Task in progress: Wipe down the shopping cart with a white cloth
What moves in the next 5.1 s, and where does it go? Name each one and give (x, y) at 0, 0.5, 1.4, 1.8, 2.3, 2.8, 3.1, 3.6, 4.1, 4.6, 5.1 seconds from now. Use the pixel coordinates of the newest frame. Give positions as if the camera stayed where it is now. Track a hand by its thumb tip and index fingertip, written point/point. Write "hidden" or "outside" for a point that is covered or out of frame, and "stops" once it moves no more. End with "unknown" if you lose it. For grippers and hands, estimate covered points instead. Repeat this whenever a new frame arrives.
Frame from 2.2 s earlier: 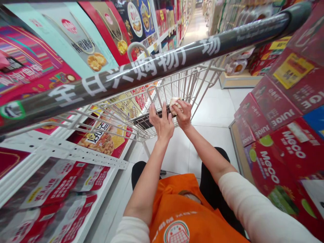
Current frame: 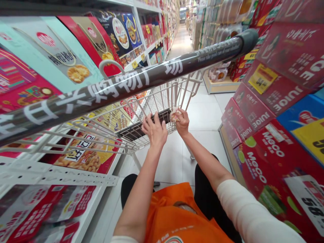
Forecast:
white patterned cloth: (175, 115) (182, 111) (179, 110) (178, 112) (172, 126) (171, 137) (170, 143) (168, 140) (171, 141) (171, 136) (188, 112)
left hand: (164, 122)/(157, 113) (168, 122)/(164, 113) (166, 122)/(163, 114) (167, 123)/(163, 115) (167, 124)/(168, 127) (165, 128)/(167, 127) (166, 139)/(159, 140) (175, 140)/(168, 137) (169, 138)/(170, 137) (166, 134)/(169, 132) (155, 124)/(148, 116)
right hand: (176, 115)/(172, 113) (184, 113)/(180, 110) (176, 113)/(174, 107) (177, 113)/(177, 115) (179, 127)/(181, 121) (182, 125)/(172, 130) (180, 141)/(179, 138) (173, 137)/(169, 138) (175, 140)/(174, 140) (187, 137)/(172, 137) (188, 114)/(188, 106)

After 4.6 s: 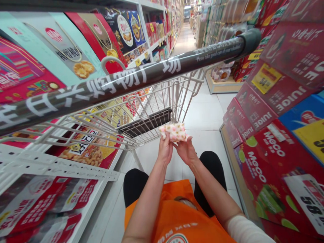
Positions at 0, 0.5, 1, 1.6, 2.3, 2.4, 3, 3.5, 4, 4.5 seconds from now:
white patterned cloth: (173, 132) (190, 109) (183, 106) (180, 104) (186, 106) (186, 115) (185, 121) (180, 120) (181, 121) (177, 120)
metal shopping cart: (143, 101) (143, 101) (142, 101) (142, 100) (143, 100) (143, 100) (147, 99) (149, 98) stops
left hand: (168, 130)/(172, 128) (158, 120)/(152, 112) (140, 112)/(127, 110) (144, 112)/(134, 111) (146, 113)/(135, 111) (146, 113)/(135, 111) (147, 113)/(137, 111) (151, 114)/(140, 111) (152, 116)/(141, 112) (154, 115)/(141, 110)
right hand: (189, 133)/(174, 133) (190, 111)/(191, 104) (180, 107)/(179, 103) (180, 106)/(183, 97) (186, 106)/(192, 100) (187, 112)/(188, 108) (187, 117)/(188, 114) (182, 118)/(182, 114) (182, 118)/(181, 115) (179, 118)/(178, 116)

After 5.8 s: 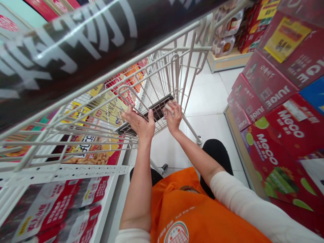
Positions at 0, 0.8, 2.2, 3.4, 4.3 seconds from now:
white patterned cloth: (169, 108) (167, 113) (158, 122) (150, 126) (147, 128)
metal shopping cart: (141, 88) (140, 87) (135, 92) (130, 100) hidden
left hand: (150, 111)/(135, 105) (151, 111)/(137, 106) (128, 134)/(123, 125) (118, 158)/(114, 134) unknown
right hand: (169, 110)/(168, 107) (165, 114)/(164, 112) (156, 124)/(153, 122) (150, 132)/(145, 130) (146, 136)/(141, 133)

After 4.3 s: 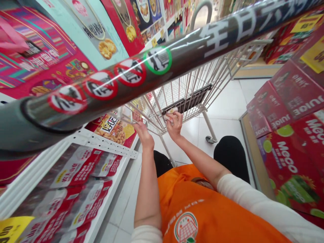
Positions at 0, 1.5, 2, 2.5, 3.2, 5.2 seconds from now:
white patterned cloth: (172, 113) (165, 118) (165, 130) (159, 121) (155, 116) (149, 124)
metal shopping cart: hidden (184, 75) (182, 75) (180, 77) (181, 77) (178, 84)
right hand: (170, 120)/(166, 116) (163, 120)/(161, 116) (163, 131)/(160, 129) (159, 126)/(154, 125) (152, 120)/(147, 119) (147, 125)/(148, 128)

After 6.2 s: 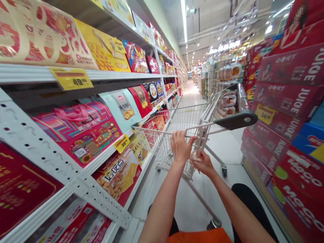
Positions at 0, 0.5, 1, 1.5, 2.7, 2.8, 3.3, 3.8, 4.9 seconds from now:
white patterned cloth: (192, 158) (211, 152) (218, 152) (242, 131) (238, 112) (251, 106) (248, 108) (235, 124) (245, 120)
metal shopping cart: (180, 135) (186, 134) (187, 135) (185, 136) (181, 138) stops
left hand: (194, 136)/(187, 136) (188, 129)/(185, 132) (184, 130)/(182, 136) (185, 133)/(182, 138) (185, 137)/(183, 142) stops

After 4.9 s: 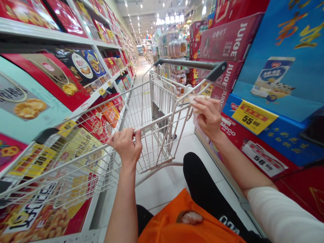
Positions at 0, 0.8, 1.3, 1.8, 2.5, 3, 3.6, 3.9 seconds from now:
white patterned cloth: (194, 101) (188, 115) (181, 121) (177, 130) (187, 114) (178, 111) (166, 117) (161, 120)
left hand: (138, 131)/(136, 138) (139, 130)/(135, 138) (140, 130)/(136, 138) (144, 128)/(140, 136) (145, 127)/(142, 135) (149, 127)/(146, 134) (151, 126)/(150, 132) (153, 126)/(152, 130)
right hand: (197, 111)/(188, 106) (192, 126)/(184, 121) (182, 125)/(176, 119) (182, 130)/(175, 123) (189, 117)/(185, 107) (179, 121)/(171, 109) (167, 120)/(161, 111) (167, 121)/(161, 113)

